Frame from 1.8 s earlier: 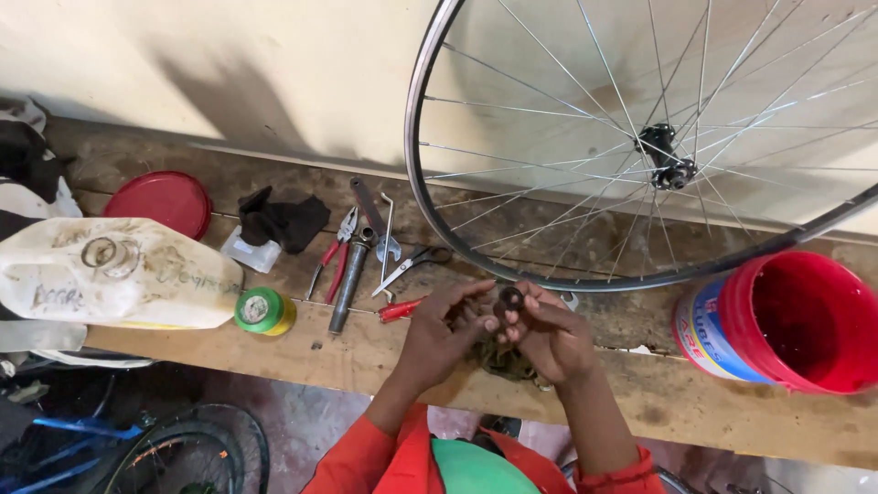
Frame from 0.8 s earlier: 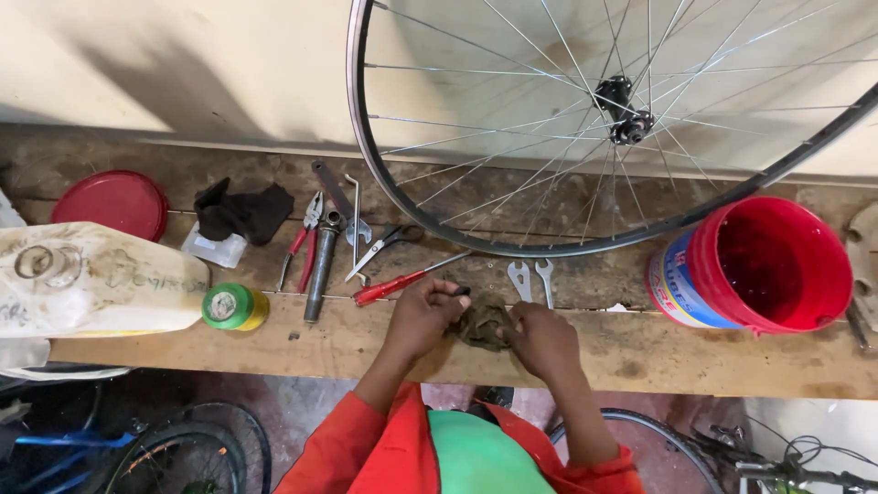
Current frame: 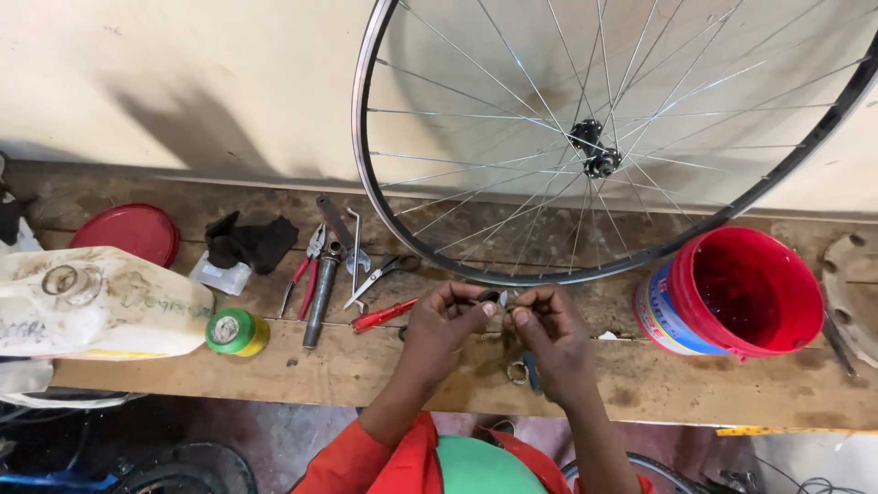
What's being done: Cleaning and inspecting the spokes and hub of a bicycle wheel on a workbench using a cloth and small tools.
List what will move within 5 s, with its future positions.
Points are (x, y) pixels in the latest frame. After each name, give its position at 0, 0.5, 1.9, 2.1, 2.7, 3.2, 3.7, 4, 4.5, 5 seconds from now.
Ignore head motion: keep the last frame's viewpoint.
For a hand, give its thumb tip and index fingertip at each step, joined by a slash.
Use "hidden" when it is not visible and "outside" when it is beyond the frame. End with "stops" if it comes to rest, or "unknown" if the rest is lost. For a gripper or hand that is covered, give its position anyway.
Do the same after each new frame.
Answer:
dirty olive-green rag: (512, 339) (510, 342) (500, 364) (506, 362) (511, 352) (522, 348) (518, 335) (496, 332) (507, 319) (476, 318)
small black hub cone: (488, 296) (498, 301) (504, 317) (503, 313) (506, 318) hidden hidden hidden hidden hidden
left hand: (493, 308)/(483, 295) (499, 309)/(499, 290) (502, 328)/(503, 304) (501, 323)/(499, 302) (506, 326)/(506, 307) (497, 333)/(513, 321) (508, 340)/(518, 336) (491, 322)/(504, 311) (467, 303)/(476, 293) (462, 288)/(475, 273)
right hand: (520, 311)/(522, 301) (517, 309)/(520, 304) (521, 327)/(513, 305) (519, 325)/(519, 309) (520, 327)/(520, 326) (508, 334)/(506, 334) (533, 315)/(536, 307) (521, 315)/(518, 309) (552, 302)/(552, 308) (496, 318)/(498, 320)

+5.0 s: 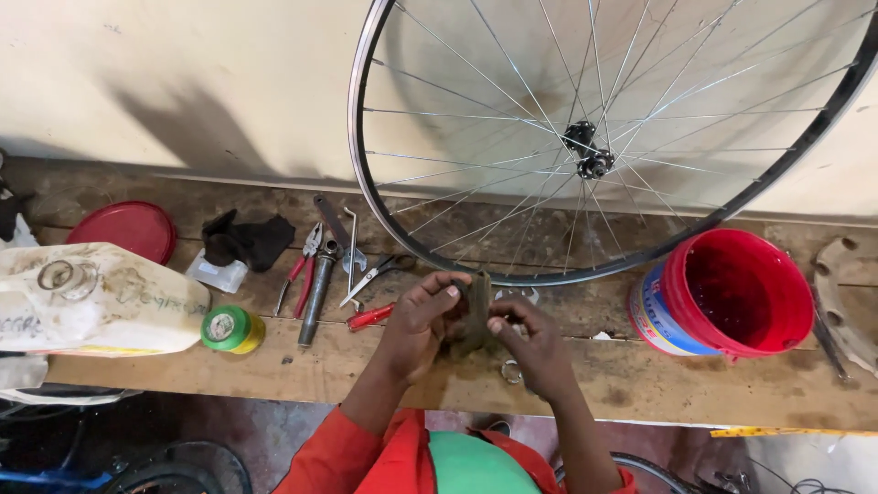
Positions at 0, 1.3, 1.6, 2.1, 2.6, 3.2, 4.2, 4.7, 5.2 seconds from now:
dirty olive-green rag: (471, 318) (474, 326) (489, 338) (490, 348) (491, 343) (529, 341) (411, 329) (527, 331) (492, 355)
small black hub cone: hidden hidden (482, 305) (490, 312) stops
left hand: (457, 288)/(470, 274) (457, 296)/(459, 279) (480, 310)/(487, 295) (488, 317)/(493, 302) (485, 324)/(499, 316) (491, 330)/(503, 301) (499, 338)/(512, 297) (478, 322)/(492, 284) (483, 318)/(490, 302)
right hand: (490, 318)/(492, 320) (548, 307)/(545, 305) (500, 320)/(504, 313) (506, 321)/(506, 317) (500, 329)/(499, 326) (511, 329)/(513, 330) (509, 329)/(507, 327) (541, 312)/(539, 299) (505, 332)/(507, 323)

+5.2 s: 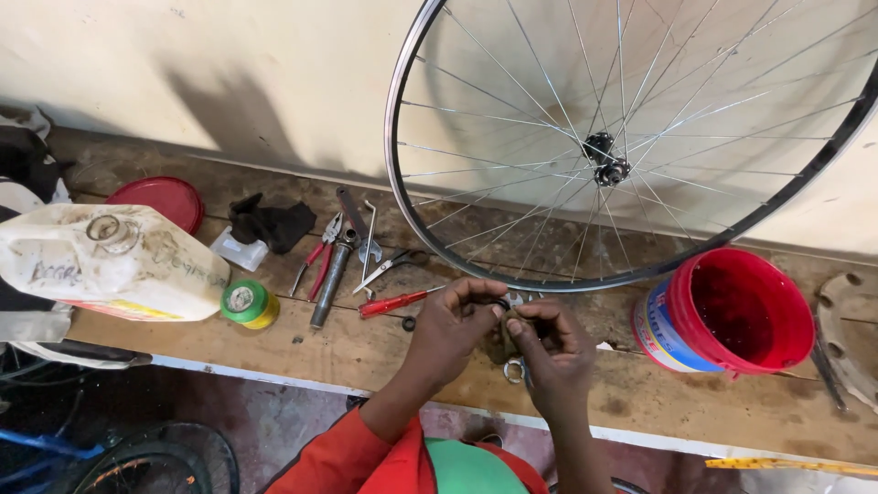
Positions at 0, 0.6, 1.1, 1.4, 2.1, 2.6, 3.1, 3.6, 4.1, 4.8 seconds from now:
dirty olive-green rag: (502, 343) (428, 313) (432, 315) (558, 322) (513, 349) (512, 341) (537, 327) (517, 339) (502, 363) (521, 326)
small black hub cone: (501, 307) (502, 307) (503, 306) (504, 306) (509, 309) (503, 316) (502, 311) (504, 312) (514, 308) (529, 302)
left hand: (496, 308)/(503, 294) (514, 322)/(522, 301) (512, 339)/(527, 295) (504, 309)/(508, 287) (510, 314)/(513, 295) (504, 323)/(523, 309) (495, 320)/(514, 299) (505, 314)/(511, 296) (513, 320)/(519, 323) (522, 293)/(531, 287)
right hand: (516, 323)/(518, 314) (528, 321)/(524, 324) (531, 322)/(530, 321) (542, 313)/(544, 316) (524, 323)/(528, 322) (519, 324)/(518, 323) (526, 314)/(527, 312) (545, 325)/(546, 313) (524, 325)/(526, 320) (553, 301)/(559, 299)

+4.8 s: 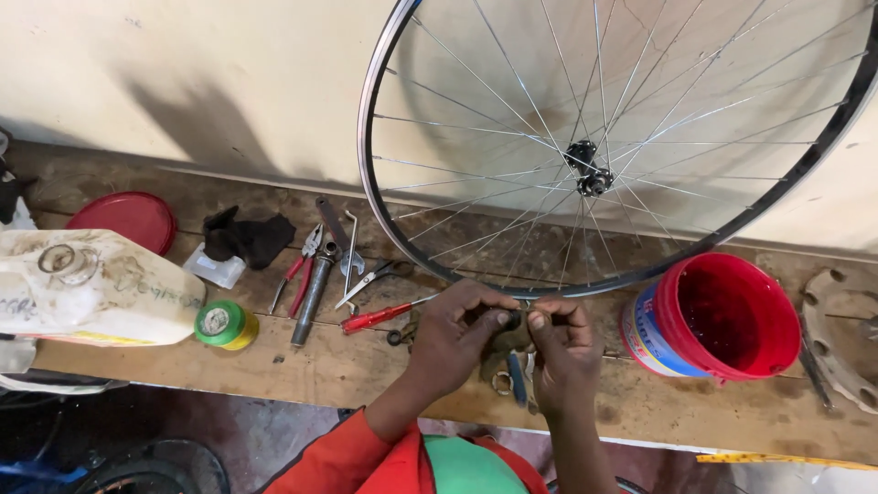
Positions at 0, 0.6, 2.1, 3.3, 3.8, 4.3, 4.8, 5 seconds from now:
dirty olive-green rag: (505, 343) (487, 337) (498, 338) (494, 329) (499, 330) (496, 324) stops
small black hub cone: (512, 320) (497, 322) (495, 327) hidden (489, 334) (488, 328) stops
left hand: (504, 311)/(513, 304) (492, 318)/(493, 296) (495, 328)/(500, 316) (488, 329)/(488, 330) (480, 324)/(491, 318) (486, 319)/(489, 318) (489, 320)/(484, 313) (489, 323)/(492, 314)
right hand: (537, 315)/(544, 312) (523, 330)/(530, 317) (516, 328)/(531, 326) (509, 320)/(520, 319) (508, 327)/(523, 328) (505, 323)/(519, 324) (508, 314)/(518, 315) (508, 321)/(522, 323)

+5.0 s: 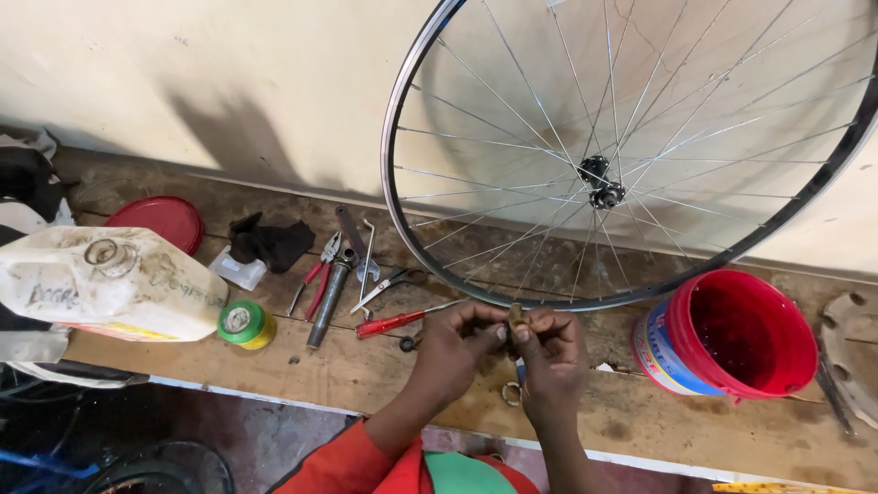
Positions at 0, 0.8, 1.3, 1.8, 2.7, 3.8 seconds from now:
dirty olive-green rag: (513, 327) (504, 341) (503, 343) (518, 323) (538, 322) (482, 336)
small black hub cone: (506, 332) (494, 338) (498, 326) (518, 326) (505, 303) (460, 327)
left hand: (505, 329)/(508, 321) (498, 334)/(500, 323) (496, 321)/(491, 317) (519, 333)/(518, 327) (507, 329)/(512, 323) (459, 336)/(466, 341)
right hand: (524, 328)/(537, 330) (513, 326)/(521, 330) (522, 318)/(519, 316) (525, 318)/(528, 319) (558, 323)/(564, 319) (516, 337)/(521, 324)

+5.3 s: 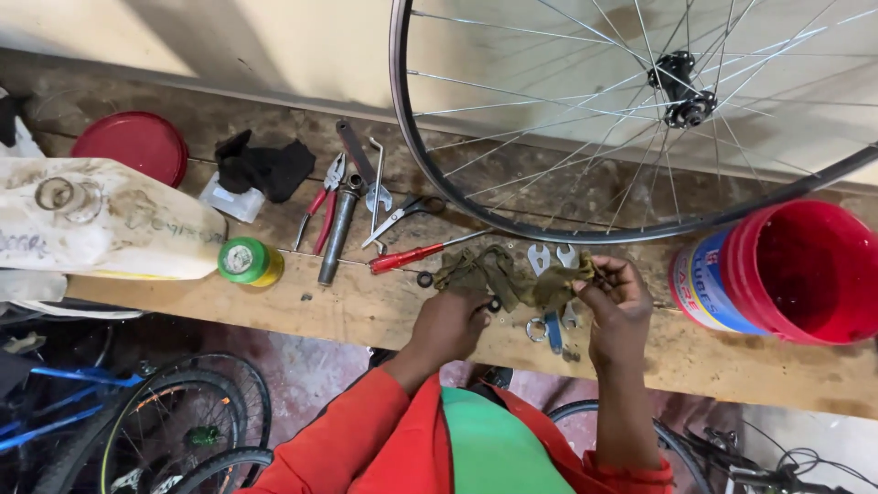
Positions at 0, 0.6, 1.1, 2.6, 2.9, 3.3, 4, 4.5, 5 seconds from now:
dirty olive-green rag: (499, 277) (487, 280) (485, 278) (563, 304) (561, 313) (564, 322) (556, 323) (479, 288) (549, 290)
left hand: (485, 317)/(491, 302) (443, 288)/(435, 271) (436, 281)/(424, 275) (564, 283)/(557, 288) (556, 283)/(548, 288) (537, 278)/(528, 283) (551, 297)/(556, 265) (556, 314)/(556, 293) (565, 290)/(543, 277)
right hand: (574, 284)/(594, 262) (547, 285)/(556, 270) (534, 278)/(539, 261) (579, 299)/(580, 305) (597, 293)/(596, 291) (588, 300)/(579, 290) (576, 292)/(569, 287) (559, 297)/(567, 311) (569, 276)/(578, 277)

